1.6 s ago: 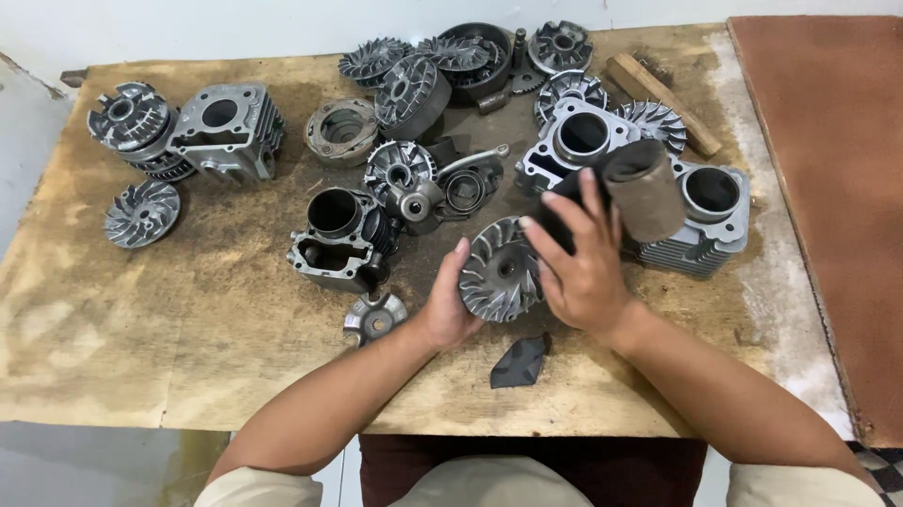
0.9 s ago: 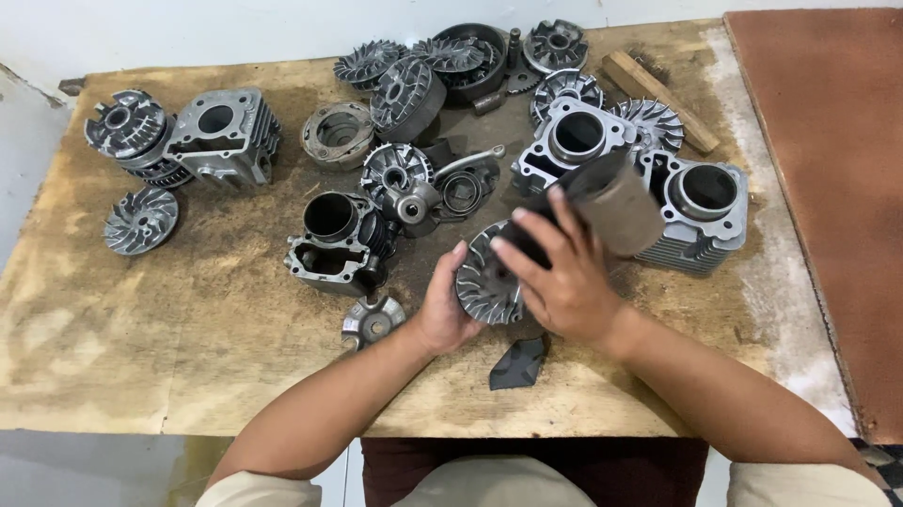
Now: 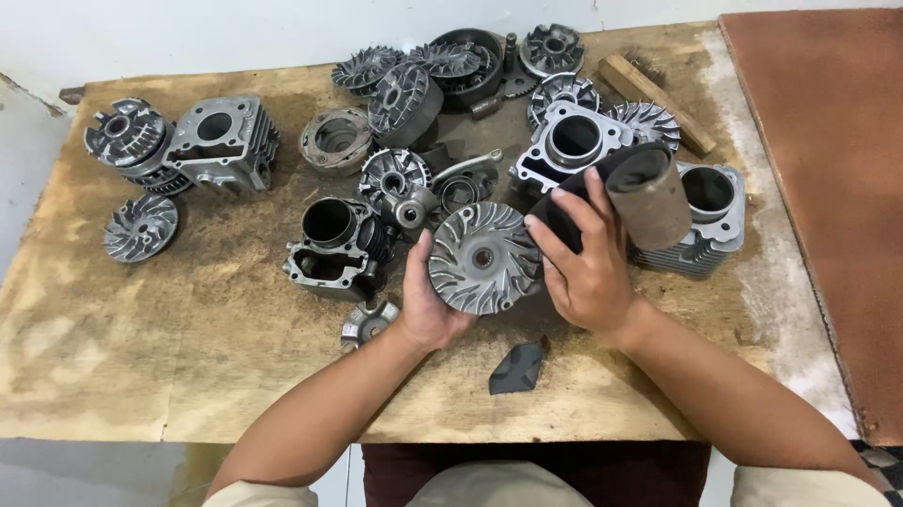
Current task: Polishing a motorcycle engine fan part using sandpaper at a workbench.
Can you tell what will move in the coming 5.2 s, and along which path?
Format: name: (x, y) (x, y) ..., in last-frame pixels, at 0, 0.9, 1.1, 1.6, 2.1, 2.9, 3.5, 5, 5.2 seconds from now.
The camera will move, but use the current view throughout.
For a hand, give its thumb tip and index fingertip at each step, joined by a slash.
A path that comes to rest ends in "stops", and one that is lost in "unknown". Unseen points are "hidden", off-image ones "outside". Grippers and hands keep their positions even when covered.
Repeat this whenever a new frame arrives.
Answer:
round finned metal fan disc: (483, 258) (463, 268) (465, 266) (476, 273) (477, 263) (482, 264) (479, 255) (487, 271) (486, 265)
rolled sandpaper with brown backing: (629, 200) (645, 215) (629, 236) (595, 244) (596, 223) (609, 219) (620, 206) (615, 207) (605, 207)
left hand: (422, 232)/(471, 217) (398, 235)/(461, 215) (404, 239)/(458, 218) (424, 253)/(471, 227) (430, 252)/(471, 225) (436, 259)/(474, 230) (433, 258)/(472, 231) (458, 286)/(496, 224) (447, 270)/(482, 224)
right hand: (545, 247)/(523, 218) (561, 257)/(538, 228) (552, 281)/(530, 251) (518, 292)/(502, 268) (528, 266)/(502, 254) (538, 263)/(512, 248) (549, 248)/(518, 235) (544, 259)/(521, 241) (542, 257)/(517, 243)

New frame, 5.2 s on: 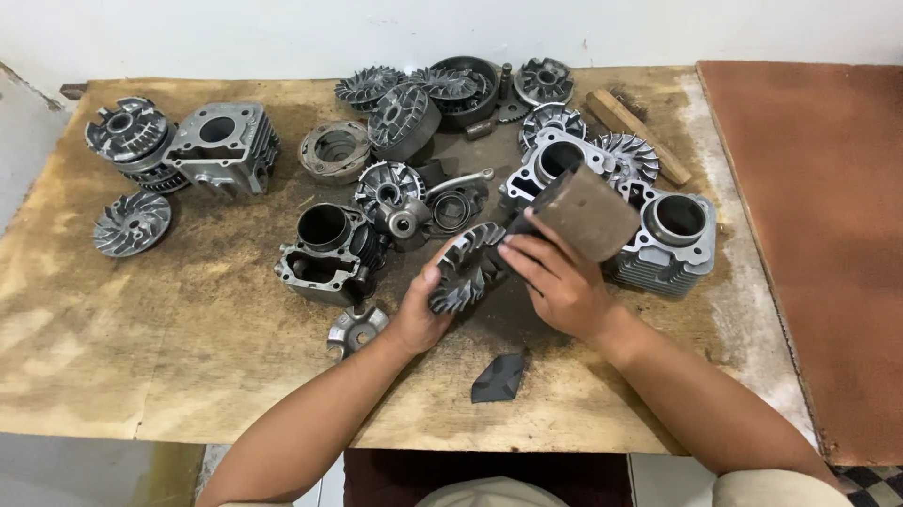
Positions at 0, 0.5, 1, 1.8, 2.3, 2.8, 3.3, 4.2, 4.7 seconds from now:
round finned metal fan disc: (467, 268) (454, 260) (457, 266) (457, 265) (450, 260) (448, 259) (446, 258) (447, 259) (432, 255)
rolled sandpaper with brown backing: (578, 217) (576, 210) (573, 211) (569, 210) (567, 211) (552, 213) (549, 217) (540, 220) (541, 222)
left hand: (430, 269)/(466, 229) (389, 248)/(439, 222) (406, 260)/(443, 238) (406, 263)/(445, 236) (397, 255)/(437, 231) (394, 251)/(432, 226) (393, 260)/(428, 231) (397, 266)/(428, 236) (374, 257)/(406, 225)
right hand: (520, 261)/(497, 247) (522, 256)/(497, 238) (519, 256)/(493, 239) (517, 258)/(492, 240) (514, 260)/(494, 240) (505, 267)/(481, 245) (504, 271)/(480, 249) (500, 274)/(479, 253) (502, 277)/(483, 256)

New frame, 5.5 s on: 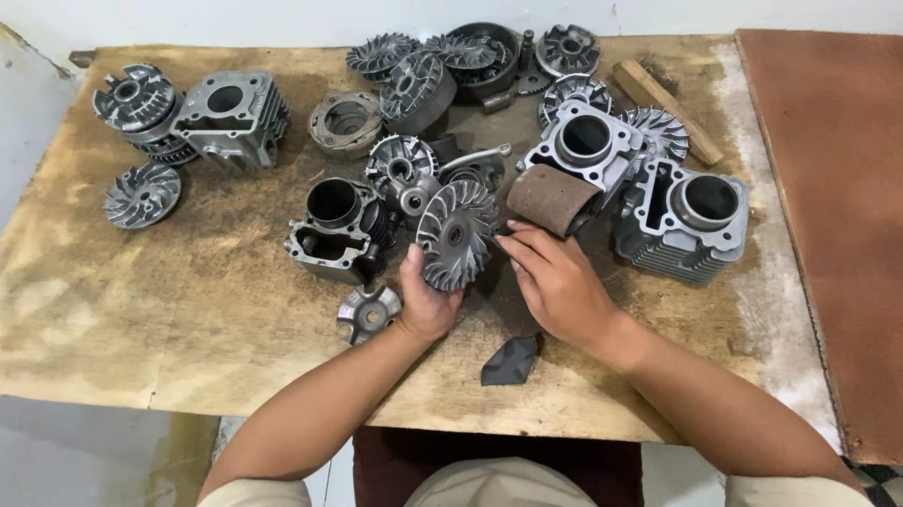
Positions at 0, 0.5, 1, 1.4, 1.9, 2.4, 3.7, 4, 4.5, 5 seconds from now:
round finned metal fan disc: (456, 234) (456, 237) (448, 224) (457, 237) (438, 226) (458, 238) (460, 241) (447, 236) (455, 244) (447, 241)
rolled sandpaper with brown backing: (552, 203) (550, 201) (550, 202) (552, 203) (549, 202) (547, 203) (542, 236) (541, 245) stops
left hand: (411, 246)/(441, 211) (416, 254)/(441, 216) (393, 228)/(425, 191) (416, 257)/(445, 218) (371, 238)/(401, 192) (429, 273)/(447, 228) (425, 268)/(448, 186) (413, 261)/(439, 213) (424, 281)/(435, 189) (414, 265)/(436, 220)
right hand: (517, 258)/(496, 239) (513, 260)/(493, 238) (516, 255)/(499, 238) (513, 257)/(497, 236) (513, 259)/(494, 239) (512, 262)/(497, 243) (512, 268)/(493, 249) (512, 275)/(498, 255) stops

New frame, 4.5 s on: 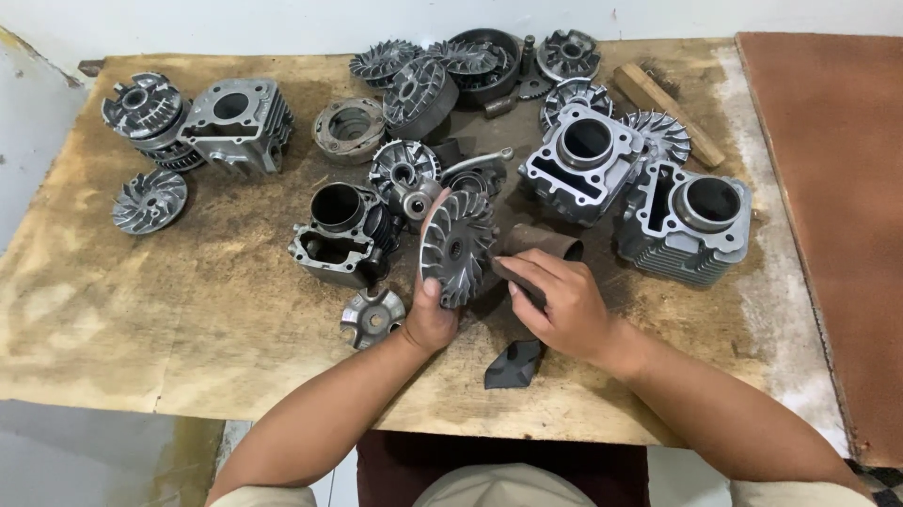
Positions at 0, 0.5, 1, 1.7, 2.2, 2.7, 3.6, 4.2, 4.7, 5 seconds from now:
round finned metal fan disc: (456, 248) (448, 245) (452, 240) (463, 250) (461, 249) (463, 250) (489, 260) (493, 259) stops
rolled sandpaper with brown backing: (540, 249) (538, 252) (545, 214) (520, 233) (512, 242) (516, 237) (604, 220) (575, 240) (577, 237) (587, 209)
left hand: (425, 284)/(436, 194) (415, 269)/(437, 225) (390, 215)/(440, 196) (404, 210)/(474, 203) (412, 220)/(480, 212) (413, 220)/(476, 210) (489, 284)/(495, 207) (510, 305)/(511, 216) (509, 305)/(515, 219) (513, 307)/(517, 222)
right hand: (513, 278)/(496, 257) (512, 280)/(494, 258) (511, 293)/(486, 280) (510, 301)/(476, 291) (493, 313)/(462, 301) (494, 306)/(457, 295) (546, 282)/(511, 266) (534, 299)/(498, 279) (538, 299)/(504, 292) (546, 266)/(510, 260)

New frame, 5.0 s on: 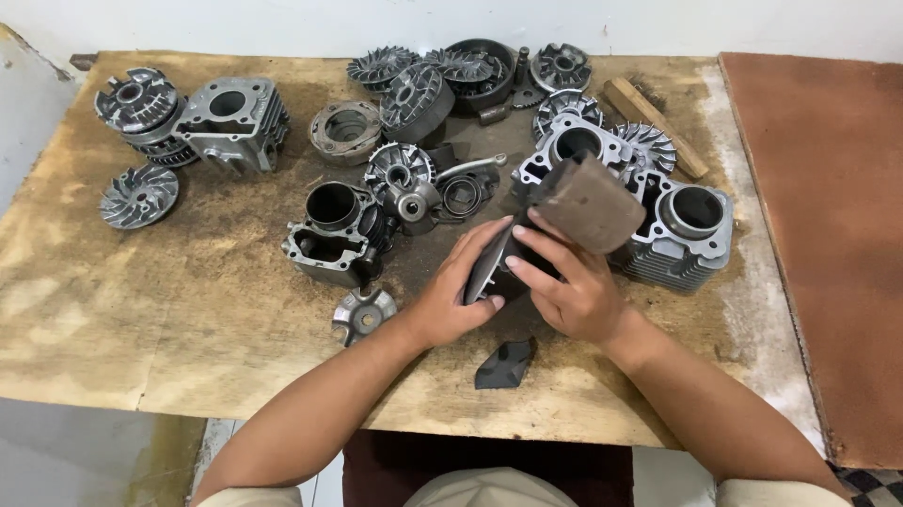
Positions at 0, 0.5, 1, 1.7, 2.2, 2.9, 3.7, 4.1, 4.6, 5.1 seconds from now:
round finned metal fan disc: (488, 263) (490, 276) (496, 280) (489, 277) (485, 262) (485, 269) (488, 277) (485, 282) (496, 289) (491, 283)
rolled sandpaper with brown backing: (578, 211) (581, 204) (567, 194) (569, 209) (575, 212) (578, 201) (581, 192) (582, 189) (585, 203) (591, 208)
left hand: (504, 307)/(509, 223) (503, 319)/(511, 237) (502, 325)/(501, 247) (509, 316)/(515, 237) (497, 306)/(503, 220) (501, 314)/(507, 226) (499, 324)/(510, 228) (497, 325)/(503, 224) (514, 341)/(516, 237) (515, 318)/(515, 236)
right hand: (537, 266)/(502, 259) (519, 267)/(510, 246) (505, 268)/(503, 230) (529, 269)/(494, 259) (521, 283)/(488, 274) (544, 260)/(494, 254) (543, 266)/(501, 252) (533, 256)/(509, 238) (501, 279)/(520, 237) (519, 279)/(507, 268)

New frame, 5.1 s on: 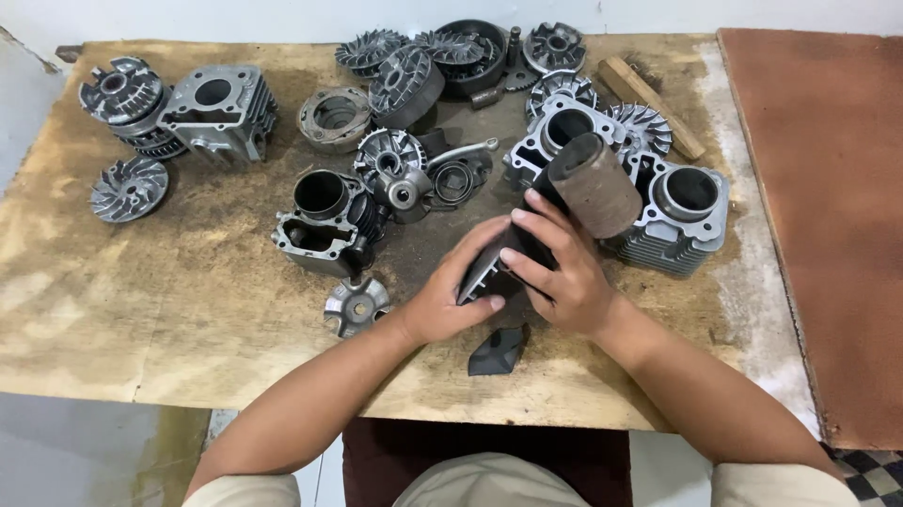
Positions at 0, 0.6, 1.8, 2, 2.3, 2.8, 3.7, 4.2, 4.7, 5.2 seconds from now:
round finned metal fan disc: (484, 270) (479, 254) (482, 249) (483, 252) (475, 253) (478, 240) (463, 229) (467, 233) (477, 225) (484, 218)
rolled sandpaper with brown backing: (584, 192) (582, 213) (576, 181) (567, 182) (561, 183) (588, 181) (591, 197) (584, 225) (588, 200) (594, 198)
left hand: (509, 306)/(508, 223) (489, 288)/(503, 214) (490, 281)/(500, 216) (493, 291)/(500, 220) (475, 277)/(475, 246) (463, 239)/(476, 229) (456, 217)/(446, 189) (462, 228)/(456, 190) (461, 234)/(454, 202) (448, 222)/(454, 206)
right hand: (513, 266)/(500, 255) (523, 290)/(484, 279) (529, 230)/(497, 212) (526, 234)/(495, 217) (524, 240)/(487, 222) (542, 238)/(510, 221) (532, 262)/(503, 256) (508, 281)/(486, 284) (510, 257)/(489, 245) (517, 251)/(491, 240)

